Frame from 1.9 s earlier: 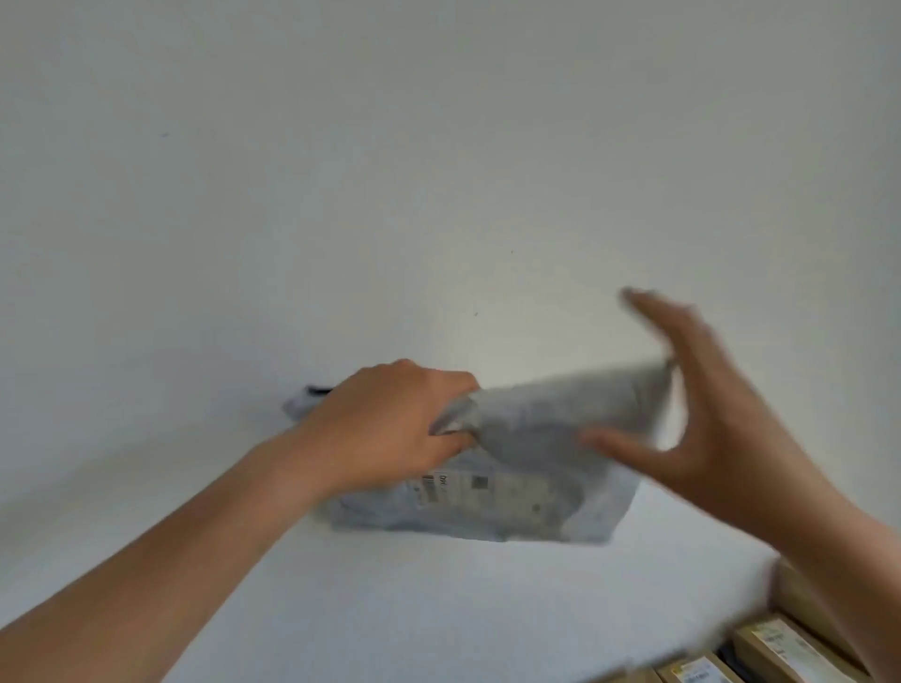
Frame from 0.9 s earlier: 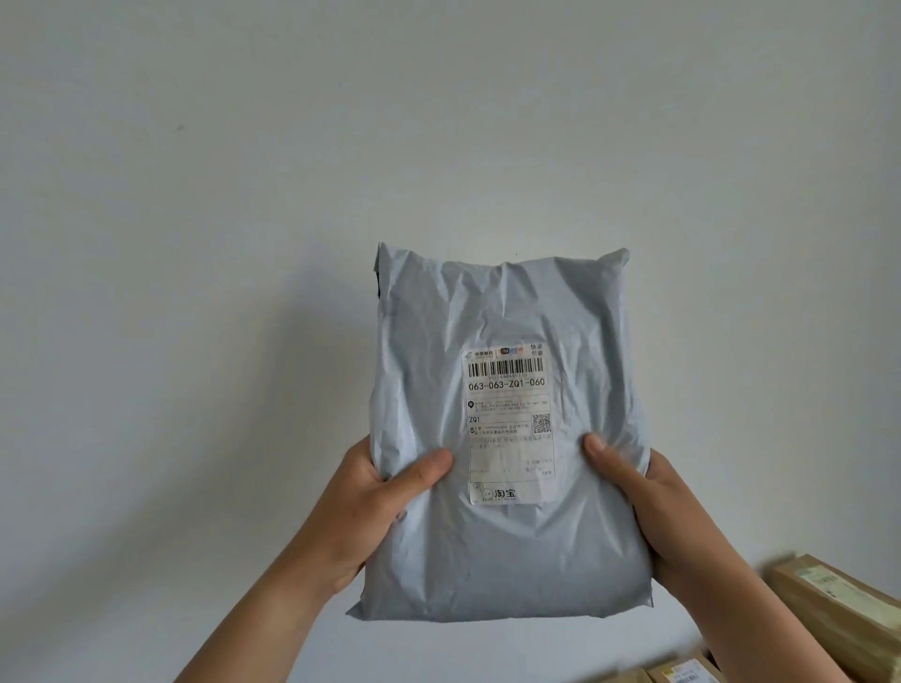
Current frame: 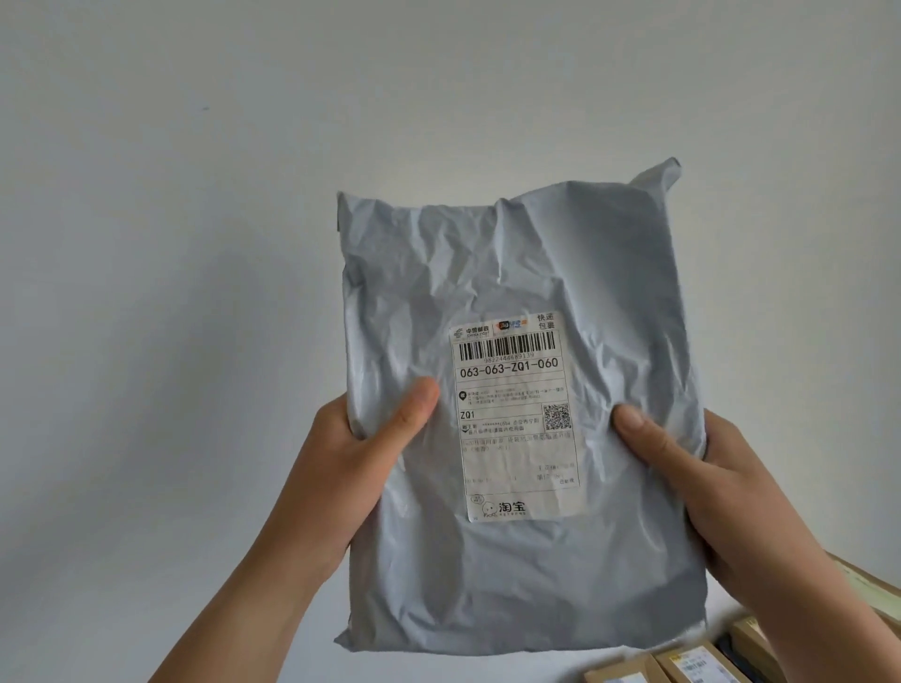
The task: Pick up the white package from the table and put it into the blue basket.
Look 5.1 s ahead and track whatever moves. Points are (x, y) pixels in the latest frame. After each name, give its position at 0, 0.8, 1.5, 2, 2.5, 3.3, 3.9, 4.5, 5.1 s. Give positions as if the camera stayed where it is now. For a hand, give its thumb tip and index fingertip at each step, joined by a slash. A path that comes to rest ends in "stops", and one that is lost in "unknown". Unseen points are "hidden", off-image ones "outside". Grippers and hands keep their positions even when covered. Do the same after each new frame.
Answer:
white plastic mailer package: (518, 420) (507, 484) (450, 520) outside outside outside outside outside outside
left hand: (452, 393)/(454, 401) (368, 380)/(312, 474) (354, 416)/(339, 488) (588, 575)/(556, 525) outside outside outside outside outside
right hand: (615, 425)/(591, 422) (651, 375)/(665, 465) (551, 413)/(565, 473) (651, 536)/(707, 587) outside outside outside outside outside

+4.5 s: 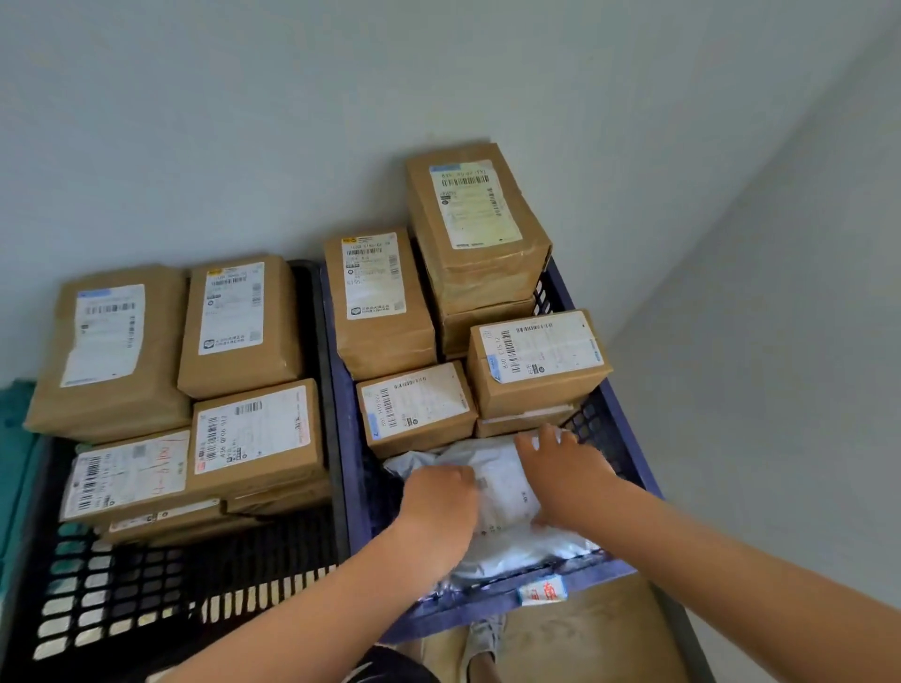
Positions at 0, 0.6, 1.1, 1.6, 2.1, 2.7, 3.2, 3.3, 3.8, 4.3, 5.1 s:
white plastic mailer package: (496, 510) (485, 514) (489, 510) (480, 521) stops
left hand: (453, 509)/(458, 472) (454, 552)/(485, 472) (443, 527)/(457, 491) (503, 483)/(489, 495) (498, 337)/(525, 314) (492, 242)/(492, 213) (512, 387)/(538, 341) (513, 383)/(540, 338) (514, 384)/(540, 337) (499, 347)/(489, 291) (255, 440)/(283, 385)
right hand: (542, 514)/(528, 435) (510, 520)/(505, 462) (519, 518)/(522, 498) (531, 453)/(516, 454) (559, 396)/(544, 395) (523, 401)/(528, 403) (535, 380)/(532, 377) (566, 387)/(530, 379) (577, 380)/(544, 405) (696, 355)/(654, 313) (599, 362)/(555, 322)

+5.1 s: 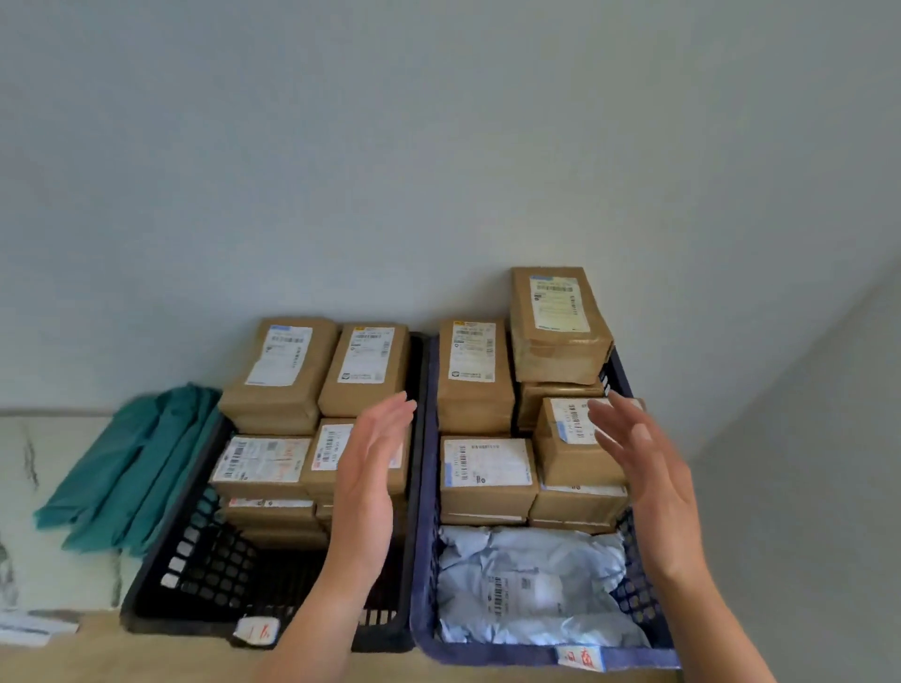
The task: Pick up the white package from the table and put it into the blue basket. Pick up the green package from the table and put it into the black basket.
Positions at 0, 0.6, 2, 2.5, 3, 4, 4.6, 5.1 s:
green mailer with yellow-marked label: (99, 462) (99, 462) (99, 462) (79, 463) (45, 312) outside outside outside
left hand: (398, 419)/(419, 391) outside (30, 458)/(41, 454) (33, 454)/(39, 462) outside outside outside outside
right hand: (638, 421)/(608, 392) (187, 454)/(198, 418) (80, 450)/(115, 452) (66, 461)/(79, 467) (12, 316)/(28, 308) outside outside outside

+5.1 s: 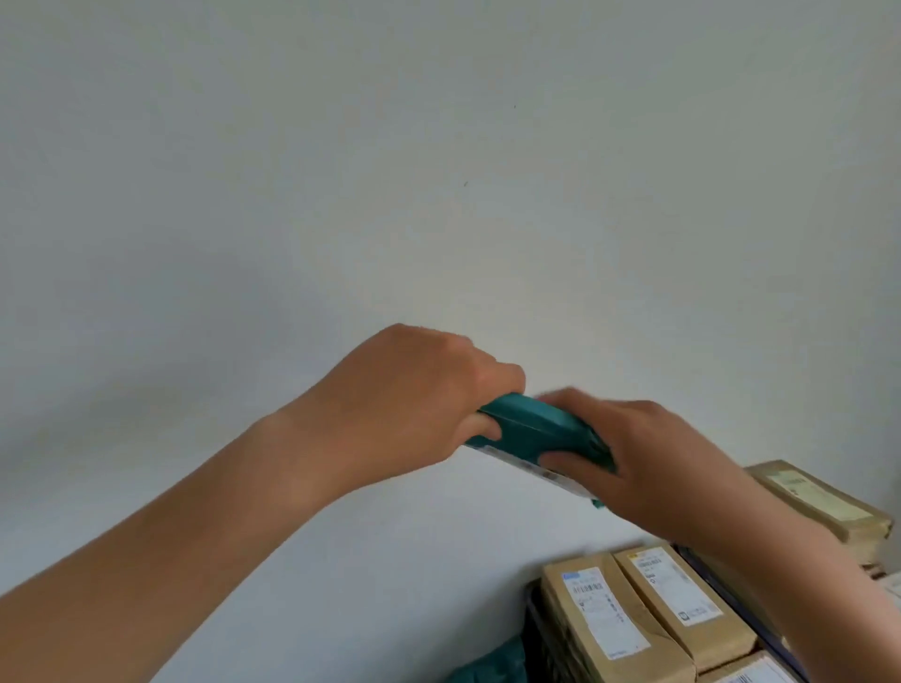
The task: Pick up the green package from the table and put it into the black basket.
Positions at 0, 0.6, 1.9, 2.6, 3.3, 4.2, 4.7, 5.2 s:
green mailer with yellow-marked label: (535, 437) (537, 348) (498, 313) (496, 517) outside outside outside outside
left hand: (504, 411)/(504, 399) (451, 387)/(461, 353) (401, 370)/(404, 344) (428, 422)/(424, 387) (831, 681)/(795, 655) outside outside outside
right hand: (539, 461)/(526, 411) (599, 358)/(563, 346) (546, 365)/(527, 314) (557, 507)/(536, 478) outside outside outside outside

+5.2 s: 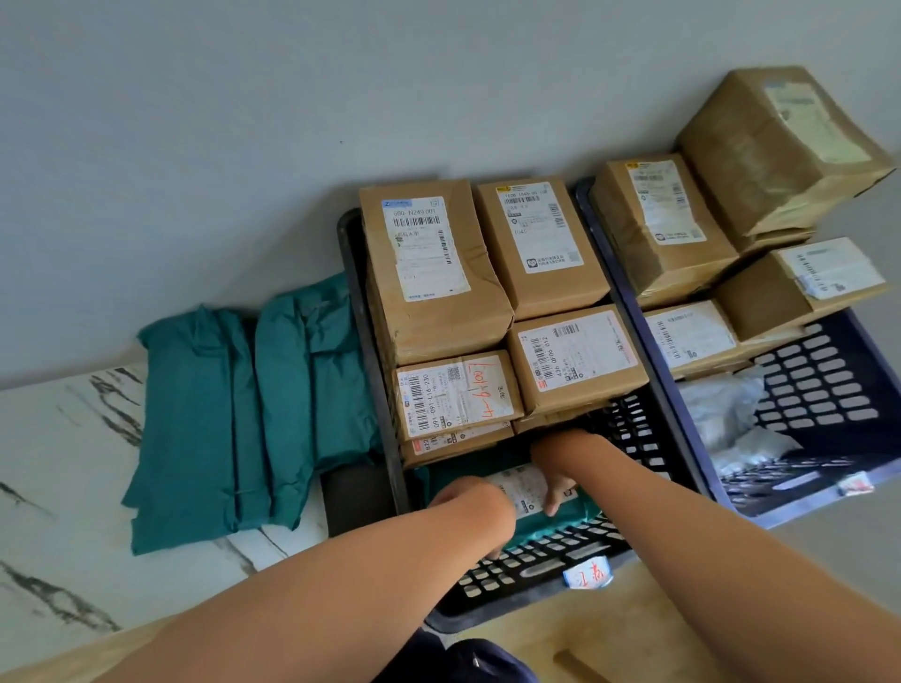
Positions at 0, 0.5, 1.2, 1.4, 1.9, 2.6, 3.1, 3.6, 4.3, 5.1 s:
green mailer with red-marked label: (194, 430) (194, 430) (194, 430) (194, 430) (194, 430) (172, 441) (51, 304) hidden hidden hidden
left hand: (487, 547)/(477, 507) (599, 478)/(607, 474) (423, 573)/(483, 512) (141, 509)/(234, 444) outside/(4, 340) (116, 453)/(139, 453) outside unknown
right hand: (546, 513)/(542, 458) (645, 461)/(613, 451) outside/(755, 536) (571, 554)/(522, 453) (156, 363)/(156, 343) (168, 446)/(172, 454) outside/(21, 309) unknown

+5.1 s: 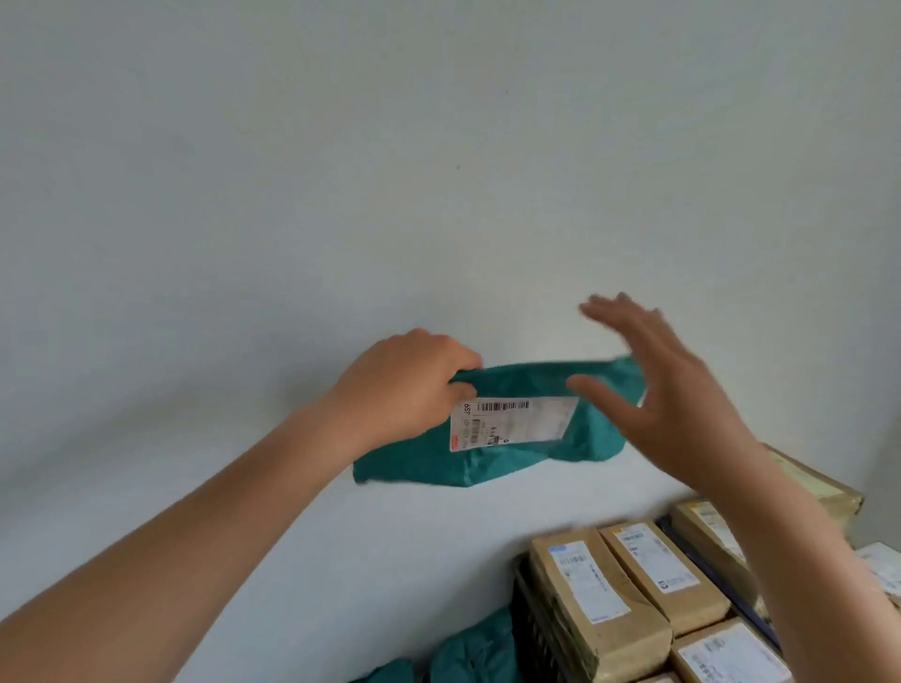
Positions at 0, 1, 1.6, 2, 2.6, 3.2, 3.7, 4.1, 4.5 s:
green mailer with red-marked label: (500, 420) (511, 336) (511, 253) (480, 272) (403, 385) (561, 598) outside outside outside
left hand: (472, 380)/(458, 395) (443, 332)/(481, 345) (414, 293)/(462, 300) (380, 311)/(425, 329) (338, 356)/(370, 367) (565, 520)/(537, 551) outside outside outside
right hand: (570, 383)/(572, 309) (606, 334)/(556, 359) (639, 306)/(565, 326) (579, 319)/(522, 338) (498, 356)/(466, 357) (638, 567)/(607, 517) outside outside outside

